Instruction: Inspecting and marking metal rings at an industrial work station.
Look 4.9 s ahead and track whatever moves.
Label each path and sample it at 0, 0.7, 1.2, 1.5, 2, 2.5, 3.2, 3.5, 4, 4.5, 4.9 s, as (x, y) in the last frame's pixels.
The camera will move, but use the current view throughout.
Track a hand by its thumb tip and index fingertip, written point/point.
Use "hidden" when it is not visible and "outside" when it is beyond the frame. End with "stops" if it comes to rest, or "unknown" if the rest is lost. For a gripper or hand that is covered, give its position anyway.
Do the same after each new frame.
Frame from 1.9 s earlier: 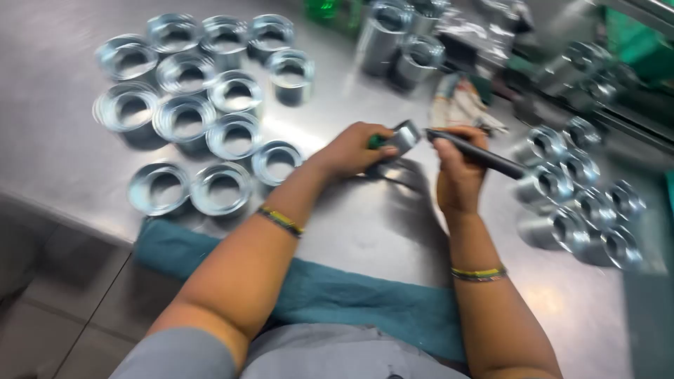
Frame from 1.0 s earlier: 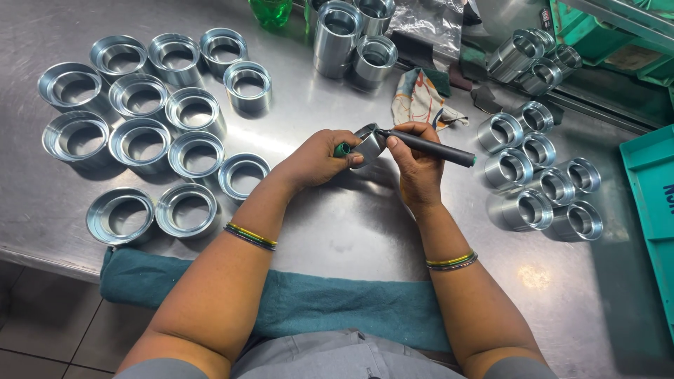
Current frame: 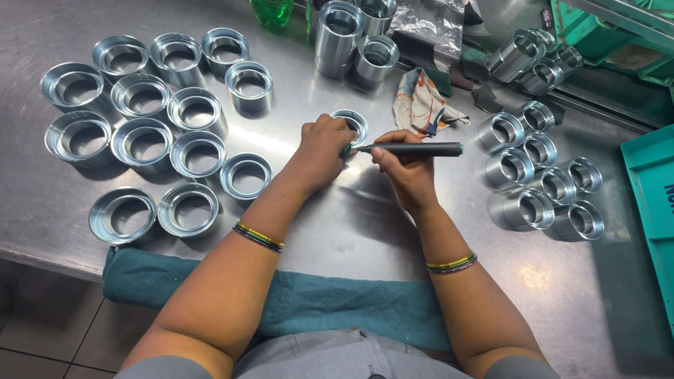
steel ring: (350, 128) (349, 130) (370, 136) (478, 121) (587, 45) (606, 77) stops
steel ring: (250, 86) (250, 86) (250, 86) (250, 86) (250, 86) (250, 86) (275, 94) (298, 115) (326, 114) (375, 149) (387, 157)
black marker pen: (413, 149) (344, 103) (312, 104) (310, 108) (317, 105) (310, 110) (321, 117) (330, 120) (342, 116) stops
green marker cap: (345, 151) (310, 123) (310, 128) (310, 131) (310, 136) (309, 139) (307, 141) (339, 149) (377, 125) stops
left hand: (348, 157)/(357, 144) (315, 134)/(319, 115) (321, 135)/(297, 113) (324, 137)/(295, 109) (322, 140)/(305, 119) (321, 140)/(291, 109) (294, 129)/(265, 108) (314, 131)/(293, 131) (334, 135)/(331, 113) (362, 174)/(373, 139) (367, 185)/(382, 144)
right hand: (378, 152)/(383, 142) (362, 171)/(374, 139) (357, 172)/(359, 146) (457, 148)/(466, 137) (543, 78)/(558, 70) (505, 132)/(512, 118) (424, 187)/(429, 166) (349, 193)/(349, 167) (354, 158)/(352, 141) (397, 141)/(365, 146) (401, 136)/(365, 144)

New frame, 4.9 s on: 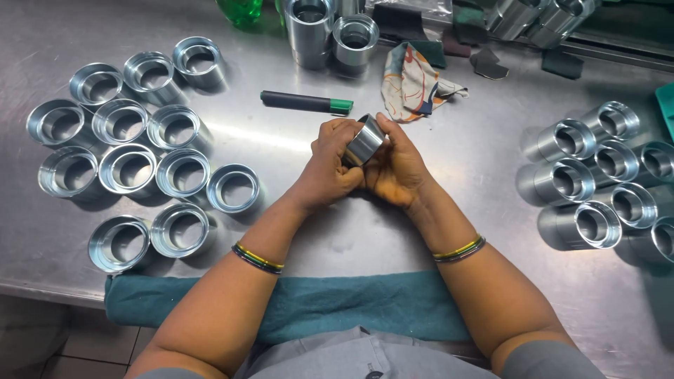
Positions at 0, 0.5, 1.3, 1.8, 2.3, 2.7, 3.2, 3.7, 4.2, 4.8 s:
steel ring: (365, 141) (366, 142) (361, 138) (359, 142) (322, 141) (318, 142) (526, 156) (539, 143) stops
steel ring: (177, 130) (177, 130) (177, 130) (177, 130) (177, 130) (177, 130) (194, 127) (365, 135) (369, 139) (375, 142)
left hand: (356, 172)/(365, 127) (357, 172)/(365, 124) (368, 163)/(375, 132) (336, 121)/(354, 134) (272, 99)/(345, 103) (290, 110)/(325, 114) (250, 124)/(207, 115) (371, 158)/(363, 131) (371, 169)/(370, 133) (371, 172)/(371, 134)
right hand: (380, 117)/(347, 130) (359, 143)/(367, 106) (367, 136)/(368, 112) (361, 124)/(353, 134) (334, 186)/(324, 147) (328, 172)/(325, 146) (454, 132)/(470, 120) (393, 121)/(345, 149) (378, 152)/(373, 119) (383, 136)/(375, 115)

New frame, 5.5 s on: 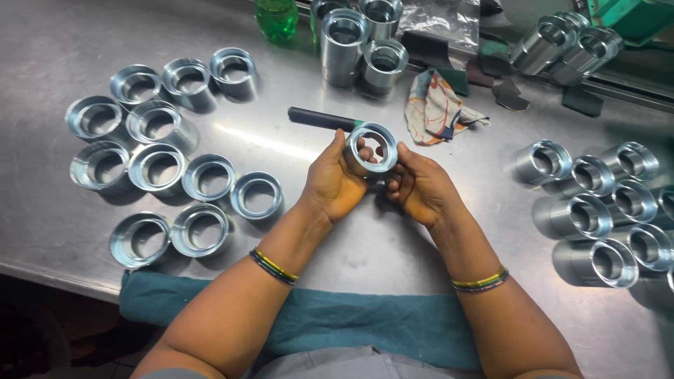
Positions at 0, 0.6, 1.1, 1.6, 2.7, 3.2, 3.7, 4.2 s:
steel ring: (372, 148) (357, 157) (354, 157) (362, 162) (515, 143) stops
steel ring: (210, 179) (210, 179) (210, 179) (210, 179) (380, 154) (392, 158) (391, 157) (391, 165)
left hand: (335, 130)/(357, 141) (341, 137)/(348, 155) (327, 128)/(363, 136) (334, 144)/(374, 153) (384, 173)/(379, 155) (380, 189)/(383, 152) (380, 191)/(382, 149) (381, 191)/(387, 153)
right hand: (400, 146)/(386, 156) (388, 162)/(375, 151) (362, 183)/(359, 152) (357, 197)/(354, 171) (406, 150)/(371, 175) (398, 162)/(386, 146) (393, 156)/(388, 140) (407, 145)/(384, 143)

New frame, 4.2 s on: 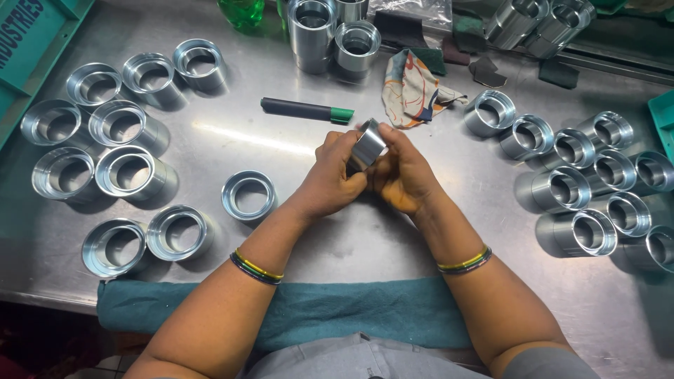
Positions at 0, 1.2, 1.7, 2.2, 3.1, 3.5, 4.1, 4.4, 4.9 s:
steel ring: (368, 145) (341, 146) (420, 156) (491, 165) stops
steel ring: (249, 197) (249, 197) (284, 168) (316, 142) (362, 143) (363, 147) (349, 166) (333, 169) (467, 217)
steel ring: (121, 126) (121, 126) (121, 126) (121, 126) (121, 126) (121, 126) (121, 126) (121, 126) (153, 142)
left hand: (361, 174)/(365, 136) (312, 114)/(353, 123) (320, 171)/(286, 167) (343, 164)/(331, 146) (362, 178)/(362, 131) (361, 179)/(363, 133) (335, 131)/(350, 142) (323, 132)/(349, 139) (260, 128)/(202, 106)
right hand: (384, 125)/(362, 125) (336, 178)/(327, 142) (436, 149)/(446, 129) (378, 151)/(375, 146) (369, 148)/(361, 121) (385, 127)/(359, 131) (369, 127)/(349, 146) (351, 171)/(345, 141) (458, 230)/(466, 204)

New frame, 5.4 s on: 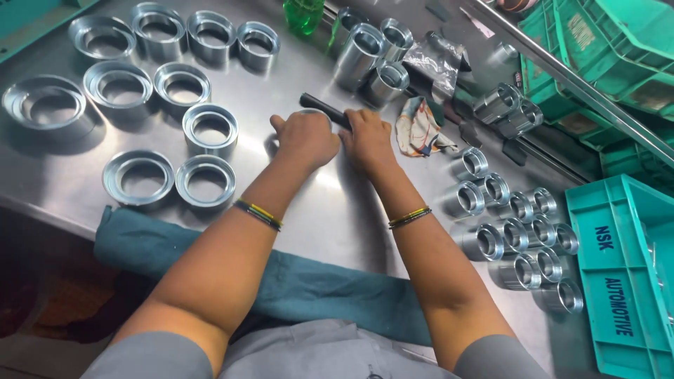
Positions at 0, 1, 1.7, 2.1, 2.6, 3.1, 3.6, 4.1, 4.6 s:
steel ring: (278, 95) (372, 136) (381, 138) (381, 139) (376, 141) (372, 144) (373, 146) (374, 148) (375, 153)
black marker pen: (332, 113) (428, 131) stops
patterned cloth rag: (420, 128) (420, 128) (420, 128) (420, 128) (441, 124) (469, 106) (387, 119) (430, 162) (430, 162)
left hand: (333, 137)/(323, 140) (363, 163)/(367, 129) (363, 167)/(377, 126) (376, 168)/(379, 129) (361, 164)/(378, 135) (361, 166)/(372, 142) (371, 163)/(372, 153) (359, 169)/(373, 147) (358, 175)/(373, 160)
right hand: (346, 133)/(355, 104) (394, 129)/(364, 129) (382, 142)/(382, 116) (396, 138)/(367, 132) (447, 124)/(450, 121) (480, 115)/(480, 119) (357, 144)/(359, 142) (454, 122)/(459, 122) (444, 128)/(449, 110)

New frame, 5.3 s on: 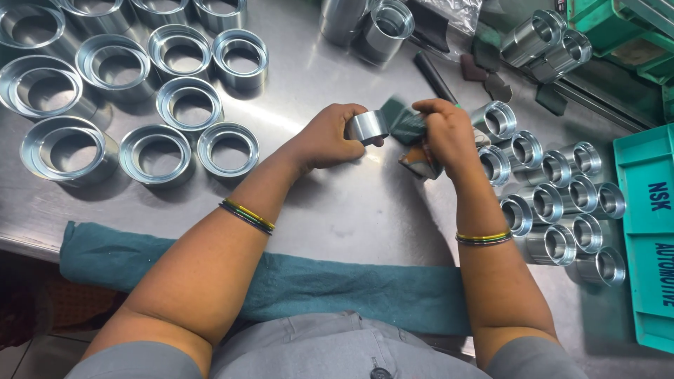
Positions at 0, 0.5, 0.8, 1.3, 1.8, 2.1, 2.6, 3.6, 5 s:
steel ring: (369, 126) (374, 135) (373, 137) (357, 141) (355, 138) hidden hidden hidden (400, 137)
dark green abrasive pad: (401, 119) (408, 115) (407, 119) hidden hidden hidden hidden hidden (487, 85)
left hand: (356, 151)/(376, 133) (362, 157)/(374, 144) (363, 159)/(383, 139) (355, 157)/(364, 133) (356, 156)/(366, 129) (370, 156)/(385, 123) (380, 141)/(391, 117) (374, 140)/(383, 122) (401, 154)/(414, 125)
right hand: (432, 116)/(421, 103) (396, 131)/(411, 96) (411, 79)/(388, 98) (367, 118)/(368, 87) (355, 96)/(355, 73) (333, 116)/(333, 86) (363, 92)/(365, 58) (367, 109)/(379, 58) (397, 129)/(418, 99)

